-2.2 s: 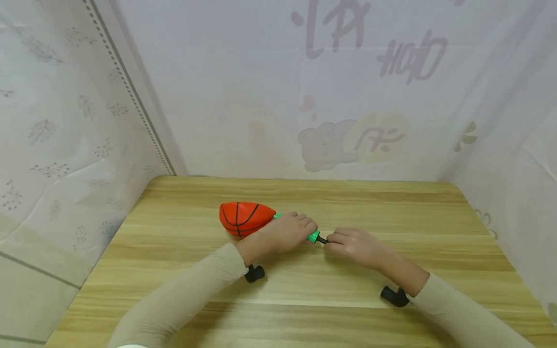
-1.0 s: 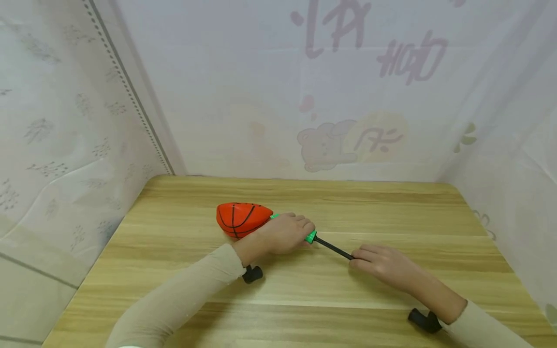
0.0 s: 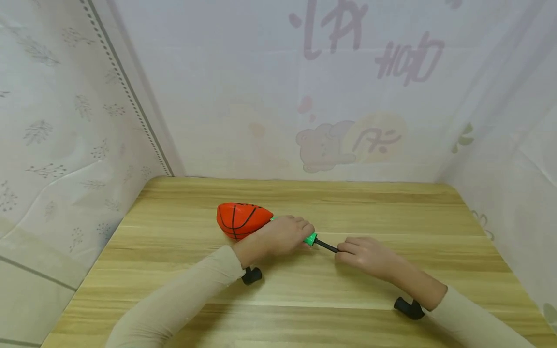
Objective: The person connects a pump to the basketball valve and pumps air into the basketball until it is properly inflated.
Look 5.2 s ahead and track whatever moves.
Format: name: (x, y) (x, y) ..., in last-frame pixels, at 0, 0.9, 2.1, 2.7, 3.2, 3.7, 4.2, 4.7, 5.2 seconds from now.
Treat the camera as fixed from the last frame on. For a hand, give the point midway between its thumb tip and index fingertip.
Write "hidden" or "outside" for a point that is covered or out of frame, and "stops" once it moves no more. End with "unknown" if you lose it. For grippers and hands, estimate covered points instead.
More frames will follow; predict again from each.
right hand: (332, 259) (343, 263) (343, 263) (345, 263) (323, 253) (338, 261) (354, 269) (337, 262) (320, 255)

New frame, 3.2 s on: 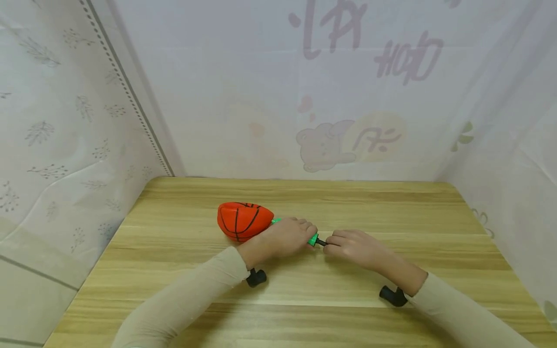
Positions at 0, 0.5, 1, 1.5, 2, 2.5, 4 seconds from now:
right hand: (323, 252) (338, 260) (354, 268) (337, 260) (320, 254) (339, 262) (324, 254)

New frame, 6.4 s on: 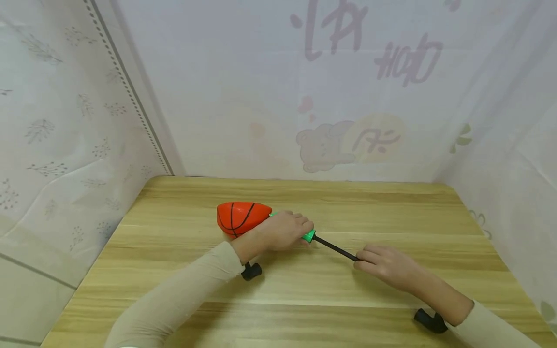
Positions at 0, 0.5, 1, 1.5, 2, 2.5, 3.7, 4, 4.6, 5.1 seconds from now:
right hand: (352, 267) (333, 257) (321, 251) (347, 265) (343, 261) (322, 251) (345, 264) (330, 255) (327, 257) (353, 267)

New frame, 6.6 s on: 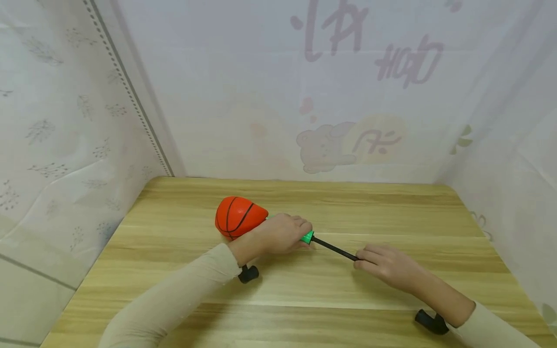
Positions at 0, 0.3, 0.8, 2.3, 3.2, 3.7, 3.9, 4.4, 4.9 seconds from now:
right hand: (351, 267) (350, 267) (323, 256) (320, 254) (353, 271) (329, 259) (319, 253) (331, 259) (349, 268)

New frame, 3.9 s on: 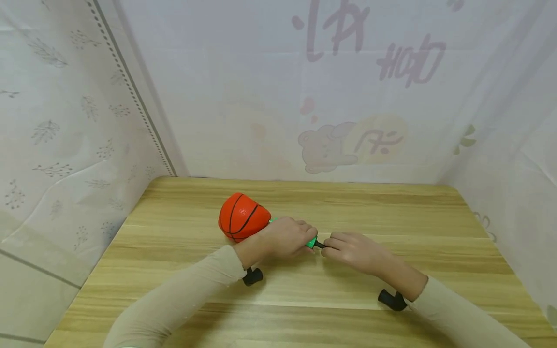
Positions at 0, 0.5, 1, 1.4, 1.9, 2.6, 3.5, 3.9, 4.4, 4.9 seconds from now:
right hand: (321, 253) (332, 259) (350, 267) (327, 257) (325, 259) (345, 269) (329, 263) (351, 271) (331, 256) (321, 254)

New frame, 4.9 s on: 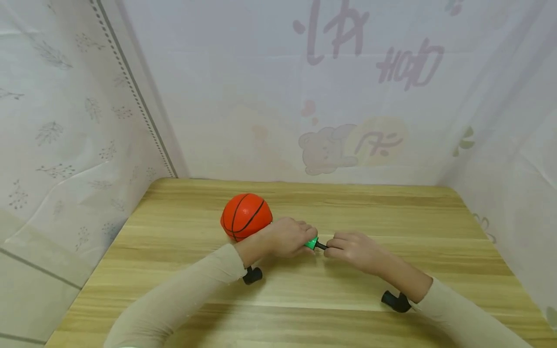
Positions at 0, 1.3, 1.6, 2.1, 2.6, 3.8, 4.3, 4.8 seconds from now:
right hand: (321, 254) (320, 249) (324, 253) (354, 265) (333, 254) (349, 264) (322, 250) (333, 257)

